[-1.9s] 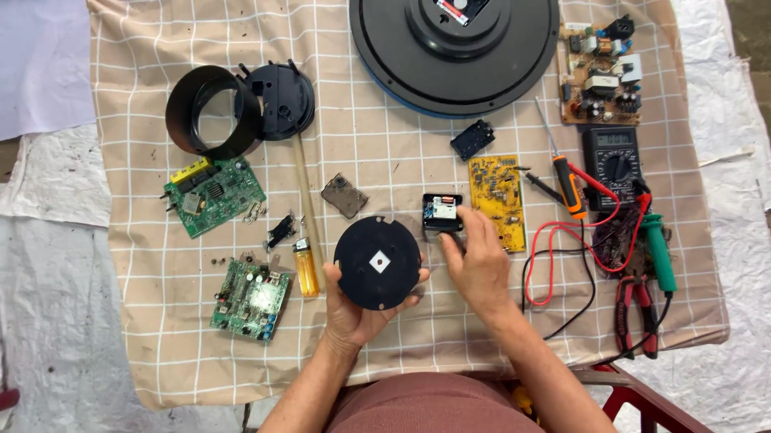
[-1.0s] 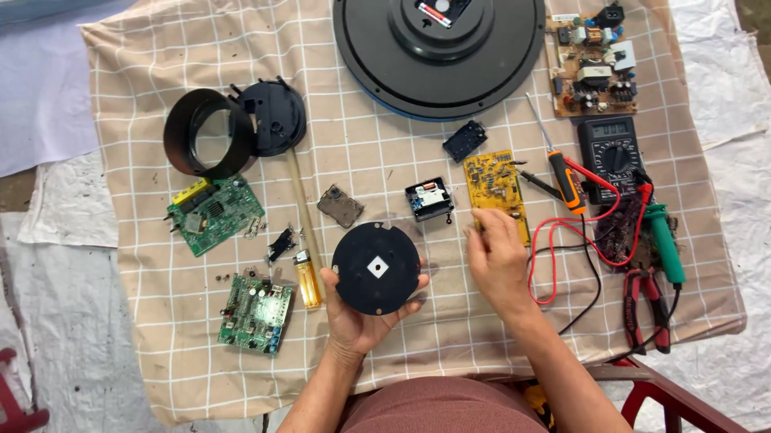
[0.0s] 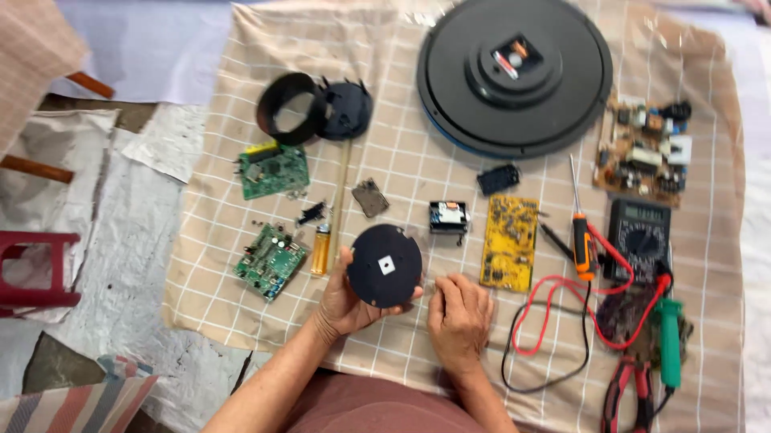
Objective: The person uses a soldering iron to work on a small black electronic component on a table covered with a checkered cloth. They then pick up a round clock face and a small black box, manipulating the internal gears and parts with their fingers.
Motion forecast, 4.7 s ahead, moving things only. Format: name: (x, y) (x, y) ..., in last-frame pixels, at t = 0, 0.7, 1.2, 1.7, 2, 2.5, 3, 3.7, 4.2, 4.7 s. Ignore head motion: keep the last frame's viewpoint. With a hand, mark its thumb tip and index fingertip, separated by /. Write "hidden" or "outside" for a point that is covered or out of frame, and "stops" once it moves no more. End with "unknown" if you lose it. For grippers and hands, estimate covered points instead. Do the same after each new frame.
round clock face with black back: (384, 266) (377, 283) (378, 276) (380, 273) (376, 272) (379, 269) (382, 270) (380, 266) (336, 247) (278, 198)
small black clock movement box: (448, 218) (448, 218) (452, 219) (457, 191) (433, 191) stops
white plastic insert with copper coil: (451, 213) (451, 213) (455, 216) (458, 187) (434, 187) stops
yellow circuit board: (510, 243) (510, 243) (510, 243) (510, 243) (510, 243) (511, 234) (531, 248) stops
left hand: (344, 252)/(406, 253) (340, 257)/(396, 271) (338, 264)/(402, 263) (337, 262)/(401, 258) (333, 259)/(399, 256) (338, 254)/(402, 254) (339, 255)/(404, 257) (342, 251)/(404, 251) (318, 250)/(360, 233) (299, 213)/(265, 176)
right hand: (441, 290)/(438, 281) (451, 285)/(458, 270) (433, 232)/(466, 212) (435, 206)/(471, 182) (415, 221)/(453, 187) (485, 260)/(529, 240) (483, 268)/(500, 251) (467, 251)/(476, 237) (469, 257)/(470, 249) (473, 263)/(470, 254)

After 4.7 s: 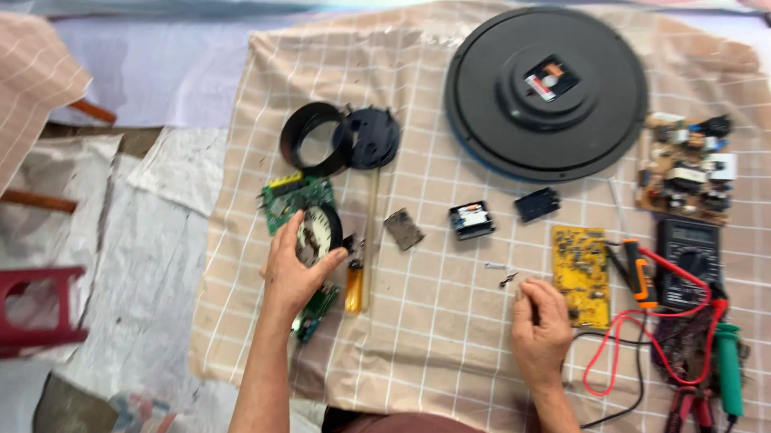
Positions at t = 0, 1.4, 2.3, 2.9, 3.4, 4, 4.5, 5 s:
small black clock movement box: (471, 220) (471, 220) (465, 237) (472, 247) (487, 266) (497, 276) (481, 277) (482, 276)
white plastic insert with copper coil: (473, 215) (473, 215) hidden hidden (481, 259) (489, 258) (483, 249) (480, 244)
left hand: (342, 252)/(301, 213) (490, 252)/(470, 204) (449, 234)/(475, 231) (451, 237)/(480, 226) (488, 286)/(483, 241) (487, 283)/(486, 233) (453, 245)/(477, 232) (457, 249)/(473, 222)
right hand: (527, 296)/(523, 286) (522, 292)/(523, 285) (525, 291)/(523, 283) (521, 292)/(520, 284) (509, 277)/(497, 266) (510, 292)/(507, 277) (496, 292)/(494, 281) (493, 290)/(493, 277)

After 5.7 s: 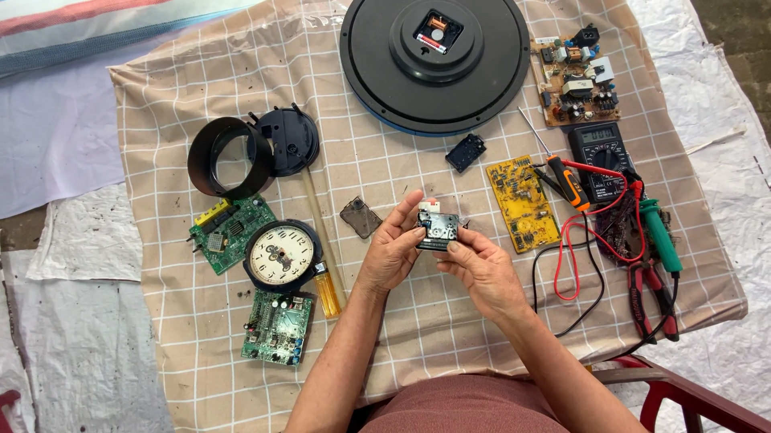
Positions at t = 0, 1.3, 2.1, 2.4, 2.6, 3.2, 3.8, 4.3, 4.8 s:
small black clock movement box: (437, 231) (441, 249) (446, 272) (457, 288) (468, 297) (467, 313) (475, 317) stops
white plastic insert with copper coil: (429, 208) (446, 220) (487, 267) (508, 276) (515, 292) (519, 314) (517, 318) (515, 329) (500, 320)
left hand: (424, 232)/(419, 193) (431, 237)/(428, 201) (431, 269)/(429, 241) (438, 299)/(434, 259) (450, 318)/(443, 264) (453, 336)/(449, 273) (446, 330)/(457, 278) (448, 334)/(461, 283) (458, 348)/(459, 284)
right hand: (450, 243)/(447, 228) (452, 214)/(454, 219) (501, 263)/(501, 266) (525, 276)/(521, 277) (536, 292)/(534, 293) (538, 323)/(536, 318) (529, 336)/(534, 338) (524, 349)/(535, 345) (513, 343)/(515, 332)

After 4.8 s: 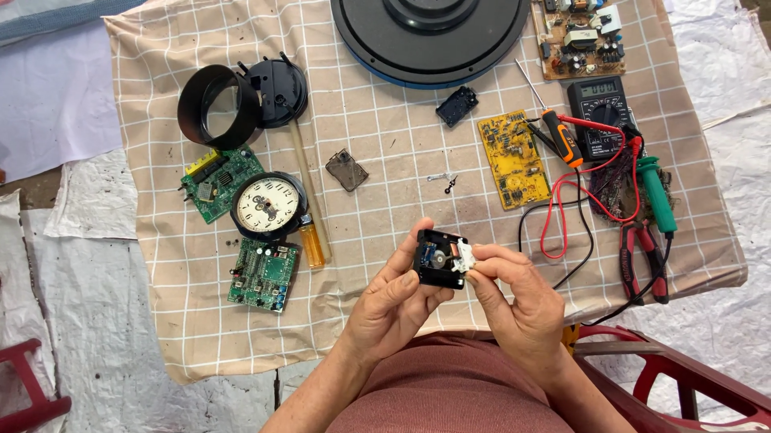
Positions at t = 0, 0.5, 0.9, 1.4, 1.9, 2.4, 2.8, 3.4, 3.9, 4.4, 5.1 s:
small black clock movement box: (440, 259) (452, 266) (450, 270) (454, 275) (450, 281) (454, 286) (448, 284) (455, 291) (453, 287) stops
white plastic insert with copper coil: (463, 256) (465, 258) (457, 263) (466, 265) (462, 272) (467, 276) (461, 277) (467, 281) (468, 284) (467, 290) (472, 290)
left hand: (416, 279)/(427, 224) (433, 289)/(442, 228) (440, 297)/(445, 235) (448, 312)/(450, 242) (435, 319)/(448, 244) (443, 328)/(452, 253) (436, 321)/(446, 251) (444, 334)/(454, 257) (435, 323)/(454, 252) (430, 315)/(455, 248) (422, 310)/(453, 249)
right hand: (474, 278)/(476, 267) (480, 273)/(485, 267) (473, 278)/(477, 274) (477, 283)/(482, 280) (472, 290)/(478, 285) (479, 293)/(490, 294) (473, 292)/(479, 291) (479, 296)/(482, 294) (481, 294)/(480, 295) (478, 298)/(477, 300) (478, 304)/(483, 299)

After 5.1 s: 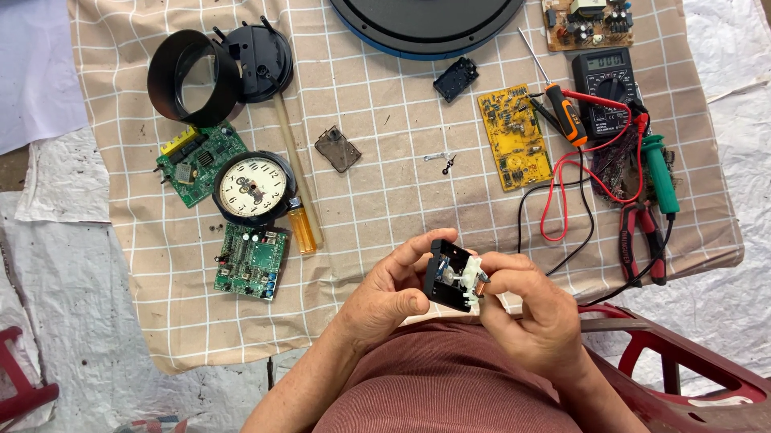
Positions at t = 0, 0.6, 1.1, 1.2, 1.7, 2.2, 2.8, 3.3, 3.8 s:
small black clock movement box: (451, 275) (452, 276) (457, 270) (458, 271) (465, 275) (462, 268) (458, 266) (446, 254) (443, 274)
white plastic insert with copper coil: (473, 278) (474, 274) (479, 274) (480, 275) (482, 266) (477, 262) (472, 273) (459, 259) (452, 284)
left hand: (423, 304)/(454, 235) (427, 308)/(458, 235) (434, 311)/(456, 231) (435, 311)/(455, 232) (449, 321)/(461, 237) (445, 309)/(460, 230) (440, 301)/(464, 225) (416, 272)/(453, 216) (412, 268)/(459, 239)
right hand: (480, 293)/(486, 288) (485, 300)/(495, 267) (490, 292)/(503, 280) (492, 290)/(503, 282) (489, 282)/(503, 277) (492, 285)/(494, 273) (480, 297)/(481, 281) (469, 288)/(466, 267) (466, 296)/(457, 269)

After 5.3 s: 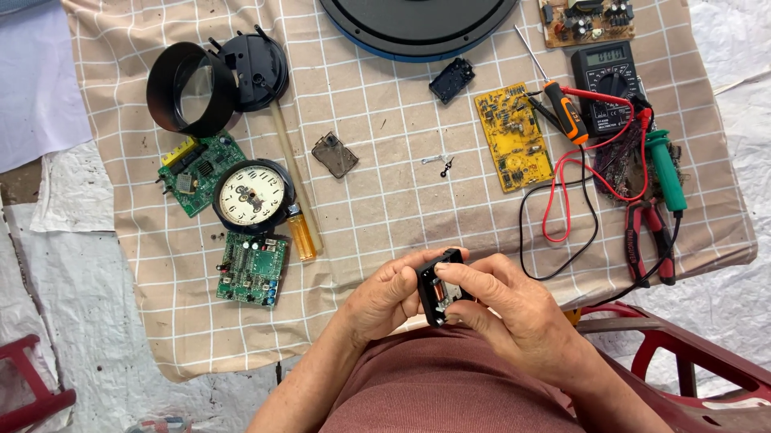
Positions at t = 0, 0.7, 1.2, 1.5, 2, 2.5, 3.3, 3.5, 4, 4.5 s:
small black clock movement box: (442, 287) (443, 281) (439, 275) (445, 273) (449, 273) (451, 275) (441, 251) (431, 237) (412, 193) (413, 194)
white plastic insert with copper coil: (447, 291) (449, 279) (457, 282) (476, 268) (467, 269) (457, 269) (443, 247) (432, 231) (410, 188) (411, 188)
left hand: (411, 275)/(460, 253) (414, 266)/(459, 249) (409, 266)/(456, 239) (415, 296)/(453, 231) (436, 317)/(452, 232) (437, 319)/(456, 233) (418, 266)/(450, 218) (402, 239)/(435, 203) (383, 188)/(410, 161) (394, 190)/(412, 170)
right hand: (454, 312)/(442, 269) (443, 310)/(441, 268) (454, 307)/(459, 261) (479, 293)/(475, 254) (464, 292)/(473, 250) (454, 297)/(468, 252) (454, 270)/(450, 236) (454, 257)/(463, 225) (478, 247)/(479, 238) (479, 253)/(476, 246)

